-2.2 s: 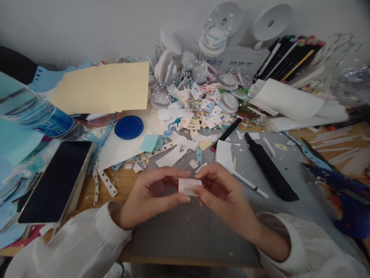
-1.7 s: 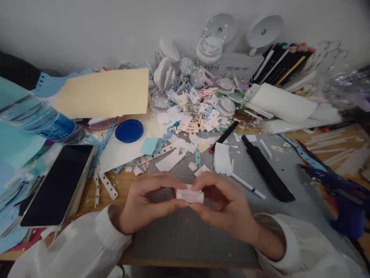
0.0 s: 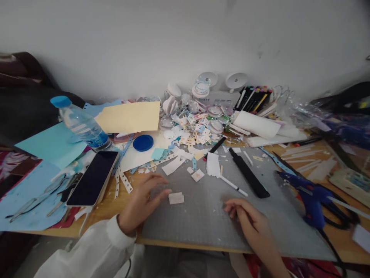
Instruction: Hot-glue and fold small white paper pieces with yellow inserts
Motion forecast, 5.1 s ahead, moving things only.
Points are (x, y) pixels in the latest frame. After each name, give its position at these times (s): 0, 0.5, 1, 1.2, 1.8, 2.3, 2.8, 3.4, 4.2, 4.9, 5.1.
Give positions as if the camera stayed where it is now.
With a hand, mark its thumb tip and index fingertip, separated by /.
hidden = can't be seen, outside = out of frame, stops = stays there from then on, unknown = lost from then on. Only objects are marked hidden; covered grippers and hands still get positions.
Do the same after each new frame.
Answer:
folded white paper piece: (176, 198) (176, 198) (176, 198) (176, 198) (176, 198) (180, 182) stops
light blue paper square: (158, 154) (161, 154) (179, 206) (182, 227) (199, 224) (207, 216) (194, 212) (182, 215) (186, 215) (187, 219) (187, 219)
black utility knife: (250, 174) (250, 174) (250, 174) (250, 174) (250, 174) (250, 174) (250, 174) (250, 162) (212, 228) (204, 223) (205, 225)
left hand: (168, 190)/(169, 183) (159, 150)/(158, 151) (169, 191)/(175, 191) (169, 212)/(179, 208) (178, 221)/(184, 208) (177, 185)/(183, 176) (194, 241)/(199, 220) (180, 250)/(184, 229) (183, 245)/(184, 221) (185, 244)/(183, 216) (185, 242)/(183, 216)
right hand: (236, 205)/(227, 207) (240, 204)/(230, 207) (242, 217)/(232, 211) (201, 224)/(198, 220) (206, 223)/(206, 226) (214, 213)/(214, 214) (228, 191)/(224, 189) (249, 169)/(250, 163) (228, 253)/(210, 221) (220, 244)/(198, 218) (223, 250)/(198, 219)

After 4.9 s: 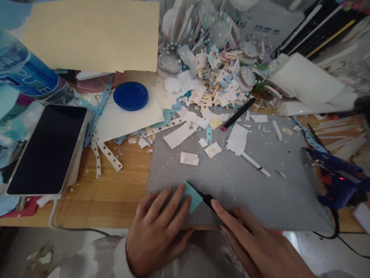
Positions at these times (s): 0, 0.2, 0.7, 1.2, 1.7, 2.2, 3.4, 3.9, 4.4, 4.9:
light blue paper square: (193, 197) (193, 197) (192, 197) (192, 197) (191, 196) (193, 197) (196, 204) (190, 221) (179, 209) (180, 202)
black utility knife: (218, 208) (219, 211) (222, 218) (228, 225) (235, 234) (241, 238) (287, 178) stops
thin blue paper strip: hidden hidden hidden hidden hidden hidden hidden (199, 201) (207, 176) (204, 182)
left hand: (194, 228)/(191, 200) (194, 227)/(191, 199) (194, 228)/(191, 200) (194, 228)/(191, 200) (194, 228)/(191, 200) (195, 227)/(192, 200) (191, 207)/(193, 205) (189, 258)/(200, 221) (187, 218)/(185, 220) (181, 214)/(174, 186)
right hand: (236, 231)/(211, 203) (239, 236)/(211, 204) (241, 242)/(211, 207) (248, 249)/(216, 214) (253, 257)/(223, 223) (261, 257)/(229, 225) (282, 260)/(282, 252) (211, 224)/(210, 230) (218, 189)/(213, 192) (287, 206)/(283, 216)

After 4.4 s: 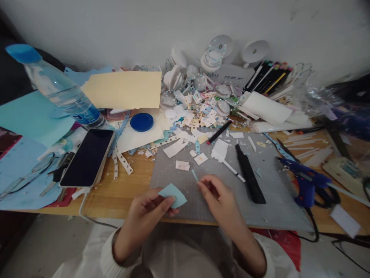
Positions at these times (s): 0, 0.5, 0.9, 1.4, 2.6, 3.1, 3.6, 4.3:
light blue paper square: (173, 195) (175, 195) (179, 190) stops
black utility knife: (250, 175) (250, 175) (250, 174) (257, 188) (134, 177) (209, 217) (229, 217) (253, 217)
left hand: (177, 198)/(177, 204) (175, 200)/(171, 183) (173, 197)/(174, 181) (197, 204)/(201, 188) (108, 164)/(120, 159) (186, 195)/(191, 194) (107, 152)/(80, 134) (109, 151)/(74, 135)
right hand: (201, 183)/(199, 188) (249, 194)/(252, 206) (248, 183)/(252, 173) (275, 213)/(261, 197) unknown

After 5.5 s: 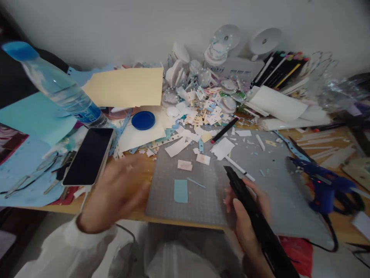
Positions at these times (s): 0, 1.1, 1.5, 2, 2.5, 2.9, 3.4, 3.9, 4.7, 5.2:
black utility knife: (258, 221) (206, 197) (221, 195) (199, 200) (193, 198) (189, 193) (191, 192) (192, 198) (196, 209) (208, 235)
left hand: (142, 180)/(143, 164) (181, 216)/(181, 199) (177, 212)/(180, 196) (179, 212)/(181, 197) (177, 210)/(179, 198) (177, 207)/(180, 193) stops
right hand: (234, 197)/(243, 183) (196, 194)/(187, 178) (206, 195)/(207, 173) (193, 199)/(188, 186) (189, 202)/(182, 191) (190, 200)/(181, 187) (191, 202)/(183, 180) (193, 202)/(186, 188) (196, 208)/(189, 201) (205, 220)/(195, 218)

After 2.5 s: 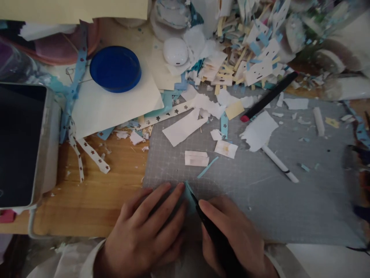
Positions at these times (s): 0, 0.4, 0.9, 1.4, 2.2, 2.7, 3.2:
light blue paper square: (189, 200) (189, 199) (189, 200) (189, 202) (189, 203) (190, 207) (188, 214)
black utility knife: (220, 243) (216, 245) (221, 246) (222, 253) (227, 269) outside outside
left hand: (183, 227)/(185, 209) (182, 221)/(187, 201) (182, 221)/(186, 201) (181, 223)/(185, 203) (180, 223)/(186, 203) (182, 224)/(188, 203) (183, 225)/(189, 209)
right hand: (202, 220)/(191, 203) (204, 220)/(191, 204) (205, 223)/(197, 198) (210, 227)/(200, 206) (215, 234)/(202, 221) (223, 243)/(207, 230) (281, 262)/(278, 245)

